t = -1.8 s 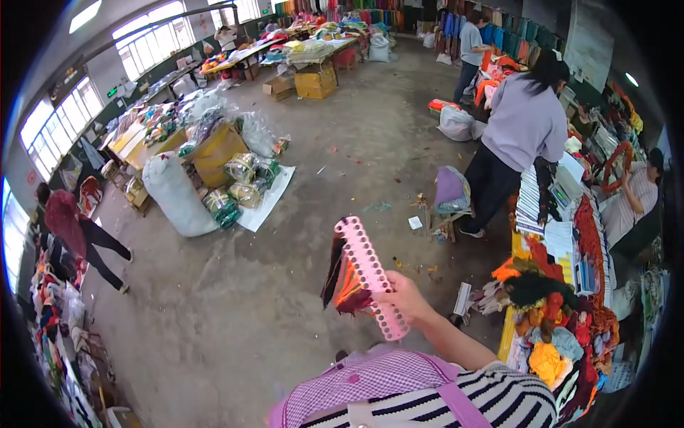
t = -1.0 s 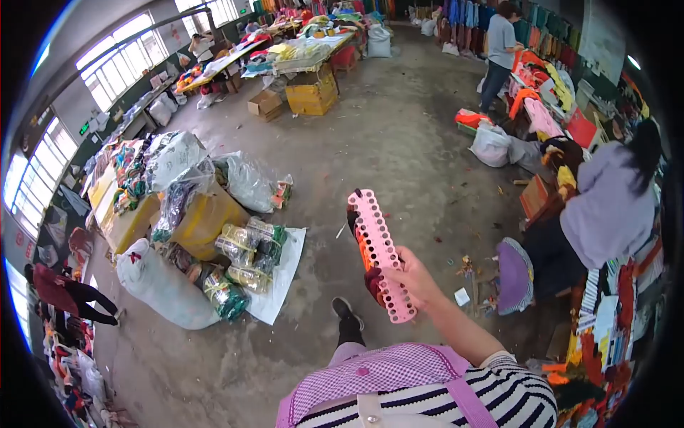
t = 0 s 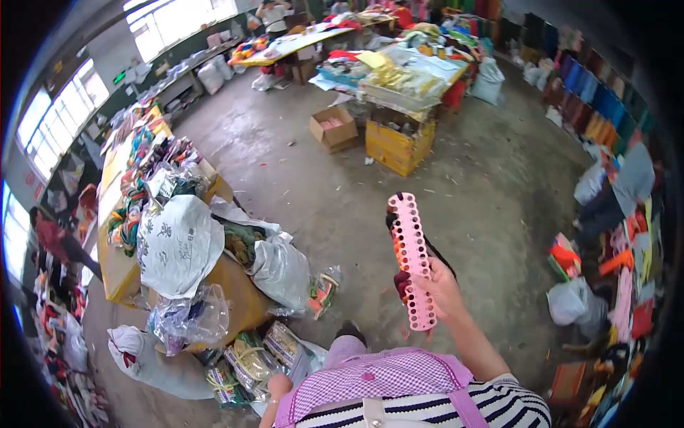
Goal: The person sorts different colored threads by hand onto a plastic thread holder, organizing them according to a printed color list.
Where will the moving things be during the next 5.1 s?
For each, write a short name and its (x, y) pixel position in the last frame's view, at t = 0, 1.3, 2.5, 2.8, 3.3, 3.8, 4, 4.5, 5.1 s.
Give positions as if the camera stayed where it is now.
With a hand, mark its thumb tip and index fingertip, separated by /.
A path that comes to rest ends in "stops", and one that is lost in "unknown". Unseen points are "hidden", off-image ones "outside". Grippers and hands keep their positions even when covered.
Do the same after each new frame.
pink plastic thread holder with threads: (411, 260) (270, 78) (301, 42) (317, 35) (343, 30) (366, 27) (376, 24) (396, 36) (398, 55)
printed color list sheet: (299, 369) (245, 197) (290, 39) (309, 34) (337, 28) (357, 25) (365, 28) (391, 42) (404, 48)
left hand: (287, 380)/(286, 380) (239, 192)/(238, 194) (279, 39)/(281, 39) (298, 32)/(300, 32) (328, 25)/(330, 25) (349, 24)/(350, 25) (358, 26)/(360, 26) (384, 36)/(386, 37) (407, 28)/(410, 28)
right hand: (416, 277)/(417, 263) (271, 77)/(270, 76) (295, 40)/(297, 40) (309, 35)/(311, 35) (338, 28)/(340, 28) (363, 25)/(364, 25) (372, 23)/(374, 23) (393, 34)/(394, 35) (395, 52)/(396, 54)

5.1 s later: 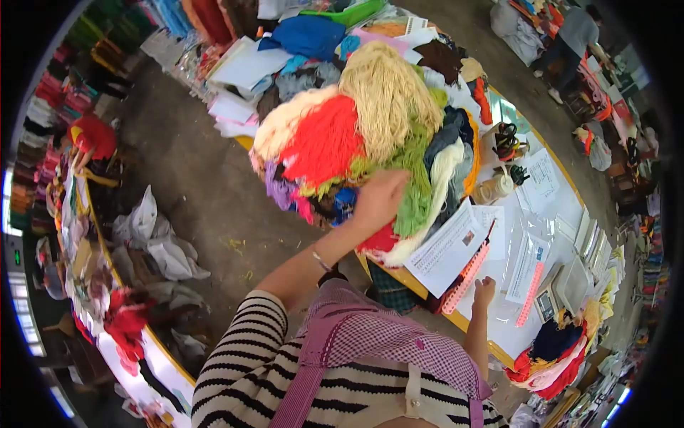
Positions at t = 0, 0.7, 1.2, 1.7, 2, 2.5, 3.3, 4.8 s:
pink plastic thread holder with threads: (466, 278) (466, 278) (466, 278) (466, 278) (466, 278) (466, 278) (466, 278) (490, 166)
printed color list sheet: (447, 249) (447, 249) (447, 249) (447, 249) (447, 249) (447, 249) (447, 249) (380, 105)
thick dark brown thread skein: (324, 83) (324, 83) (359, 52) (469, 4) (428, 285) (409, 376) (411, 337) (357, 204)
left hand: (402, 187)/(403, 174) (377, 128)/(376, 119) (364, 58)/(360, 44) (457, 31)/outside (404, 324)/(415, 299) (361, 377)/(360, 376) (323, 314)/(326, 299) (335, 104)/(332, 112)
right hand: (476, 279)/(483, 276) (376, 111)/(377, 86) (381, 111)/(383, 83) (518, 152)/(554, 112) (435, 353)/(453, 350) (442, 387)/(448, 376) (458, 369)/(453, 370) (460, 221)/(496, 195)

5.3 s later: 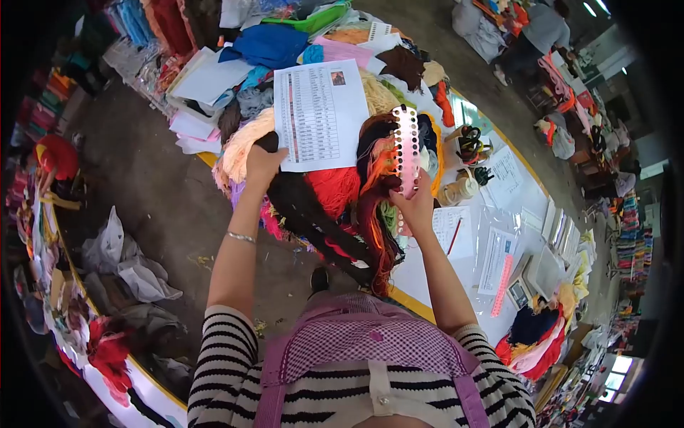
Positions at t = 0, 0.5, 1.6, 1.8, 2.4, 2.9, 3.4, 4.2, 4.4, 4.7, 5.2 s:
pink plastic thread holder with threads: (406, 158) (403, 169) (410, 178) stops
thick dark brown thread skein: (310, 216) (309, 236) (306, 285) (331, 291) (392, 290) (394, 295) (390, 302) (383, 304) (379, 304) (387, 303) (379, 302)
left hand: (288, 151)/(278, 160) (243, 179)/(260, 188) (194, 271)/(244, 207) (253, 285)/(336, 231) (378, 264)/(415, 249) (411, 273)/(418, 268) (408, 288)/(414, 275) (397, 271)/(407, 259) (393, 271)/(400, 258) (365, 267)/(411, 258) (386, 274)/(392, 266)
right hand: (391, 193)/(420, 169) (394, 198)/(417, 169) (386, 310)/(381, 294) (396, 299)/(392, 280) (413, 283)/(406, 277) (434, 279)/(425, 274) (430, 289)/(425, 278) (415, 290)/(400, 271) (422, 278)/(409, 265) (414, 280)/(401, 275) (412, 283)/(405, 267)

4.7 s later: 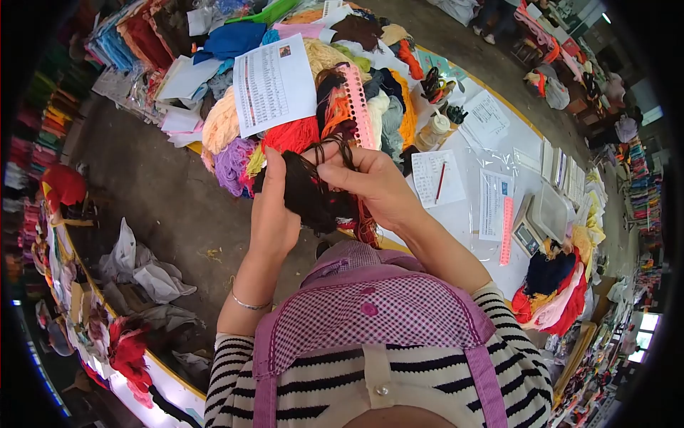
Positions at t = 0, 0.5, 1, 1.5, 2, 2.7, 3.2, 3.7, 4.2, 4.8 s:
left hand: (268, 148)/(325, 146) (300, 163)/(306, 155) (275, 153)/(315, 149) (280, 153)/(313, 147) (293, 167)/(305, 154) (273, 152)/(321, 147) (304, 161)/(315, 158) (264, 155)/(322, 148) (301, 175)/(310, 164) (301, 173)/(310, 157)
right hand: (331, 166)/(322, 167) (334, 174)/(327, 161) (347, 151)/(336, 160) (343, 156)/(328, 153) (322, 179)/(318, 172) (320, 181)/(310, 170) (319, 179)/(314, 163) (318, 181)/(316, 183) (329, 183)/(323, 179) (325, 182)/(318, 178)

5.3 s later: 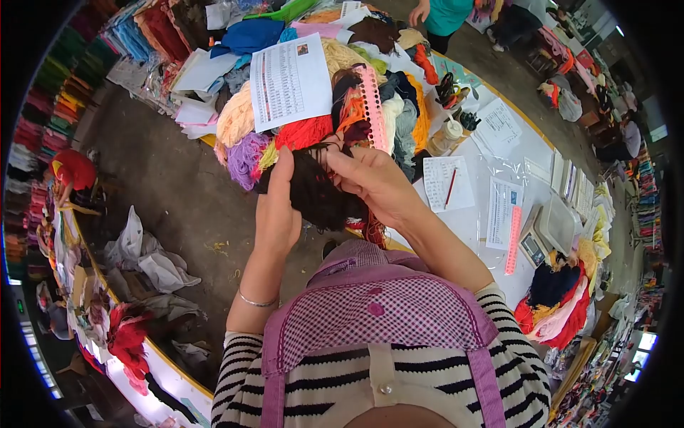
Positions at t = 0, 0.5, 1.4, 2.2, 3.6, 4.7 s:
thick dark brown thread skein: (316, 192) (312, 193) (309, 193) (321, 184) (390, 176) (406, 177)
thin bunch of dark brown strands: hidden hidden hidden (393, 146) (455, 173) (465, 178)
left hand: (284, 157)/(313, 143) (307, 166)/(313, 153) (310, 160)/(313, 152) (273, 150)/(281, 150) (405, 144)/(416, 145) (431, 142)/(439, 142)
right hand: (334, 156)/(324, 160) (331, 169)/(324, 159) (325, 170)/(316, 162) (394, 148)/(367, 140) (422, 166)/(416, 164) (431, 173)/(431, 166)

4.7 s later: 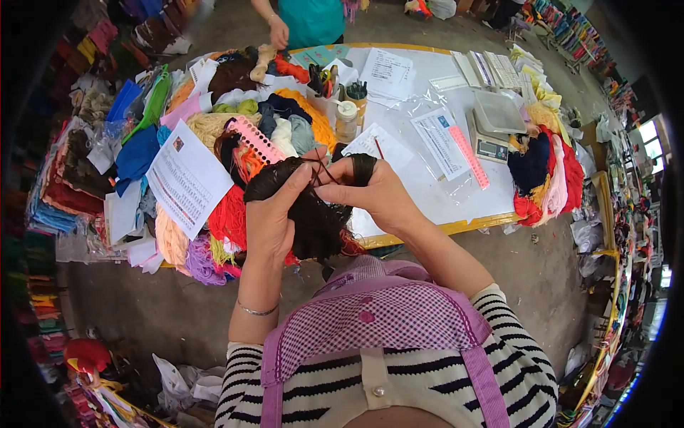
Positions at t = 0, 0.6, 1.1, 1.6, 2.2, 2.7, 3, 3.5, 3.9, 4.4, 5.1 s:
thick dark brown thread skein: (308, 212) (263, 227) (250, 234) (234, 263) (284, 249) (279, 273) (270, 257) (255, 273) (120, 195) (144, 216) (144, 216)
thin bunch of dark brown strands: (361, 169) (410, 199) (469, 174) (515, 218) (361, 200) (353, 207) (348, 194) (302, 204) (336, 192) (313, 156) (346, 157)
left hand: (305, 167)/(315, 159) (187, 209)/(192, 225) (189, 230)/(191, 240) (211, 238)/(217, 240) (315, 206)/(361, 229) (331, 239)/(325, 198) (298, 235)/(266, 217) (148, 276)/(152, 275) (98, 154)/(87, 151) (287, 187)/(291, 184) (166, 190)/(166, 193)
right hand: (327, 191)/(324, 184) (432, 200)/(432, 209) (506, 160)/(499, 173) (557, 195)/(550, 197) (329, 231)/(314, 213) (316, 269)/(320, 283) (299, 221)/(298, 246) (285, 207)/(291, 223) (340, 190)/(352, 189) (337, 122)/(342, 129) (355, 77)/(338, 75)

